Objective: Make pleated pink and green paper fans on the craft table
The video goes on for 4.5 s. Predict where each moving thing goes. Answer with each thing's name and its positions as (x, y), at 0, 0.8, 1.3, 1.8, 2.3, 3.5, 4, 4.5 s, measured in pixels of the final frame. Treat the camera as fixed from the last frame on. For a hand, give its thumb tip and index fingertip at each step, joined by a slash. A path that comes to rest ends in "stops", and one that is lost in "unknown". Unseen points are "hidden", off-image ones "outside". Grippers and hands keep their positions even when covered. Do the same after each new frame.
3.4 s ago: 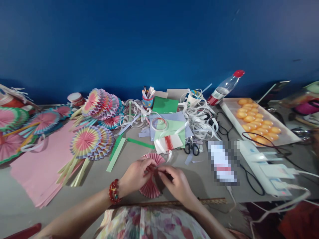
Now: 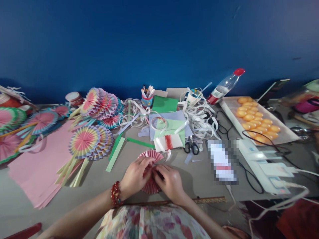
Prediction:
left hand: (149, 168)/(155, 162) (149, 165)/(155, 162) (150, 167)/(154, 169) (148, 169)/(153, 168) (150, 167)/(151, 168) (152, 168)/(152, 170) stops
right hand: (156, 172)/(154, 174) (157, 172)/(153, 173) (158, 172)/(154, 174) (157, 172)/(154, 173) (158, 171)/(154, 172) (160, 169)/(158, 171) (163, 166)/(162, 169) (165, 167)/(164, 164)

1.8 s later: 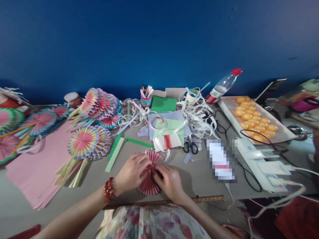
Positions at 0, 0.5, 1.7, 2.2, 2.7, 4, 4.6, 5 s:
right hand: (157, 171)/(154, 173) (157, 171)/(154, 172) (160, 169)/(157, 170) (163, 166)/(162, 168) (164, 167)/(163, 163) (176, 165)/(176, 170) (162, 162)/(161, 167) (168, 157)/(164, 154)

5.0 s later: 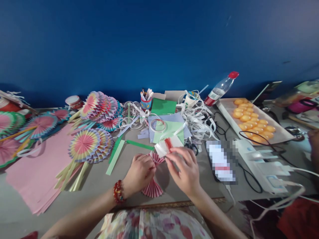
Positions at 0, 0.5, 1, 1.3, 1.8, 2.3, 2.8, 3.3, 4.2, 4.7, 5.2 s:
right hand: (168, 159)/(164, 156) (160, 171)/(156, 169) (161, 171)/(158, 170) (160, 171)/(157, 171) (159, 172)/(155, 172) (159, 171)/(158, 172) (158, 171)/(158, 173) (161, 171)/(158, 171) (166, 176)/(164, 179) (164, 169)/(162, 171) (159, 163)/(160, 166)

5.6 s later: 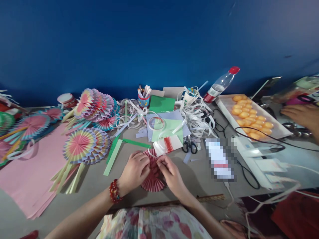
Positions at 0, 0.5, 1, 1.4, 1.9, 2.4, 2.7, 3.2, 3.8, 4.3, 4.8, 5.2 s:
left hand: (147, 165)/(149, 170) (146, 165)/(147, 170) (146, 166)/(148, 170) (150, 168)/(150, 172) (152, 168)/(152, 172) (151, 164)/(153, 167) (153, 164)/(154, 166) (150, 164)/(154, 164) (151, 164)/(153, 166) stops
right hand: (158, 162)/(159, 166) (158, 165)/(159, 168) (158, 167)/(158, 170) (160, 169)/(159, 172) (160, 168)/(157, 170) (157, 170)/(153, 168) (156, 167)/(154, 167) stops

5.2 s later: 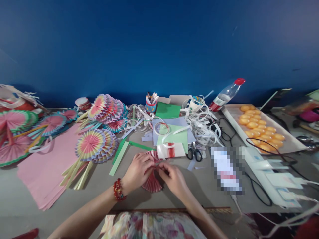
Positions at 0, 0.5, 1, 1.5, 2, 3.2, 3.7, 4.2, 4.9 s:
pink pleated paper fan: (154, 171) (153, 171) (152, 169) (155, 175) (153, 180) (154, 178) stops
black-handled scissors: (194, 151) (194, 151) (194, 151) (194, 151) (194, 151) (213, 192) (184, 208) (172, 202) (167, 198)
left hand: (153, 166)/(156, 169) (149, 163)/(151, 166) (143, 167)/(149, 168) (149, 175)/(153, 176) (154, 175)/(156, 178) (154, 172)/(156, 173) (156, 171)/(158, 172) (157, 171)/(157, 172) (155, 172)/(152, 173)
right hand: (160, 169)/(159, 173) (161, 169)/(158, 170) (162, 168)/(161, 172) (160, 167)/(158, 169) (178, 159)/(173, 156) (209, 196)/(210, 193) (186, 200)/(182, 219) (175, 197)/(174, 222) (169, 191)/(167, 222)

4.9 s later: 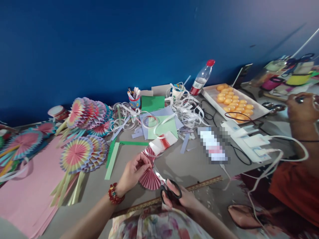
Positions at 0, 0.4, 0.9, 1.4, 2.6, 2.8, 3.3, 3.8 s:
black-handled scissors: (165, 184) (164, 183) (164, 184) (163, 182) (164, 178) stops
right hand: (166, 177)/(169, 205) (166, 179)/(170, 206) (165, 180)/(170, 205) (164, 178)/(169, 201) (163, 175)/(165, 191) stops

